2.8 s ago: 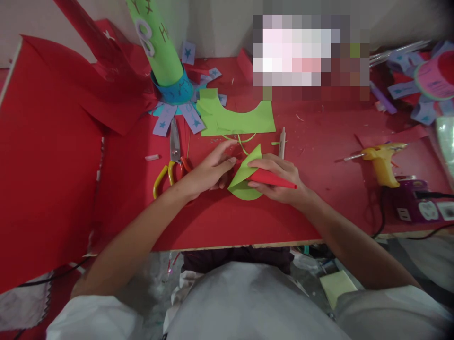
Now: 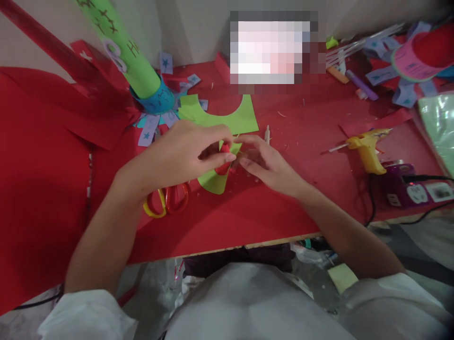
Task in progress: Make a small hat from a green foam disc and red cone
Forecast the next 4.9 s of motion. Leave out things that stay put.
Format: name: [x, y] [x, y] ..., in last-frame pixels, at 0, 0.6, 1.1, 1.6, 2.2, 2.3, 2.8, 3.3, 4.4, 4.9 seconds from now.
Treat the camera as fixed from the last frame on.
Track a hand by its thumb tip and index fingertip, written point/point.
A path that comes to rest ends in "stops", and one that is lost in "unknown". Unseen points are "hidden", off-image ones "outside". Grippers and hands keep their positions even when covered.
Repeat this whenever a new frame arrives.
green foam disc: [216, 175] [218, 173] [224, 169] [222, 174] [228, 174] [229, 175] [229, 176] [227, 176] [224, 185] [224, 186]
left hand: [230, 155]/[225, 158] [226, 153]/[222, 158] [227, 155]/[224, 157] [230, 154]/[224, 161] [228, 178]/[230, 147] [228, 180]/[229, 147] [229, 184]/[228, 152] [234, 175]/[237, 137] [236, 166]/[232, 170] [235, 168]/[230, 171]
right hand: [239, 161]/[232, 145] [251, 159]/[230, 155] [261, 150]/[242, 152] [220, 168]/[216, 156] [222, 171]/[219, 153] [222, 170]/[219, 152] [223, 173]/[220, 155] [224, 171]/[221, 161] [227, 188]/[219, 159] [229, 188]/[222, 151]

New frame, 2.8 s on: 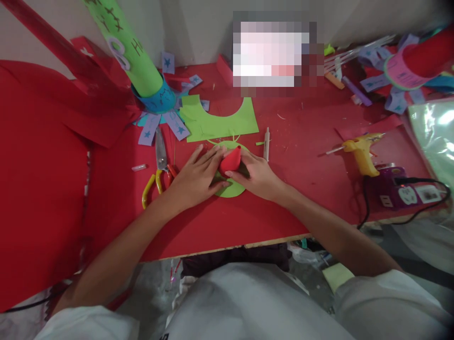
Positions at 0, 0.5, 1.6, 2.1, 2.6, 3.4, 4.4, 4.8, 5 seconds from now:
red cone: [231, 161] [229, 161] [223, 162] [222, 163] [222, 162] [222, 162] [224, 167] stops
green foam disc: [230, 176] [228, 175] [224, 184] [225, 185] [224, 186] [223, 186] [221, 181] stops
left hand: [230, 184]/[229, 152] [236, 174]/[240, 137] [239, 166]/[233, 169] [237, 168]/[232, 170] [237, 168]/[231, 170] [237, 169]/[234, 169] [225, 174]/[225, 126] [223, 186]/[224, 152] [223, 185]/[226, 154]
right hand: [224, 172]/[221, 155] [225, 171]/[222, 160] [227, 188]/[220, 159] [229, 187]/[223, 151] [227, 184]/[219, 157] [226, 184]/[217, 159] [220, 176]/[218, 166] [218, 179]/[217, 162] [219, 179]/[217, 162]

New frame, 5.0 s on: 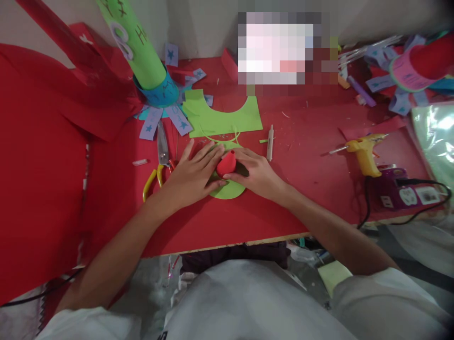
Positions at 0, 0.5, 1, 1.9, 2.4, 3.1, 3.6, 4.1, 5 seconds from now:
left hand: [226, 182]/[230, 150] [229, 190]/[229, 149] unknown
right hand: [222, 175]/[220, 158] [222, 178]/[220, 159] [221, 178]/[219, 159] [221, 179]/[219, 159] [221, 178]/[219, 160] [225, 172]/[223, 157] [223, 173]/[221, 161] [224, 172]/[222, 162] [234, 175]/[228, 153]

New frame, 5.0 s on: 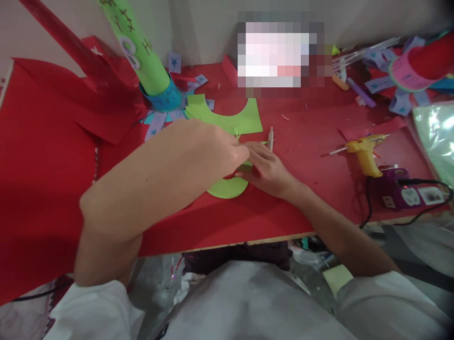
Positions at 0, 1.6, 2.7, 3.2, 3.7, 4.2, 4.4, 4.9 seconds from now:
right hand: [235, 176]/[229, 155] [224, 190]/[223, 152] [225, 188]/[222, 152] stops

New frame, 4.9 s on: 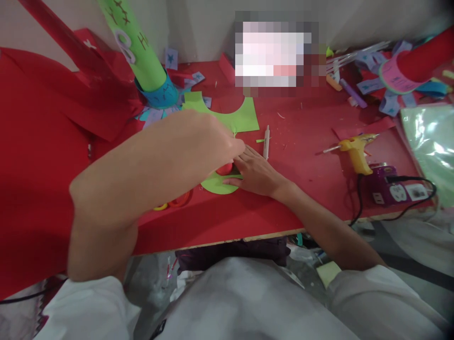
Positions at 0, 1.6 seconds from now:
left hand: [202, 147]/[204, 166] [213, 150]/[212, 168]

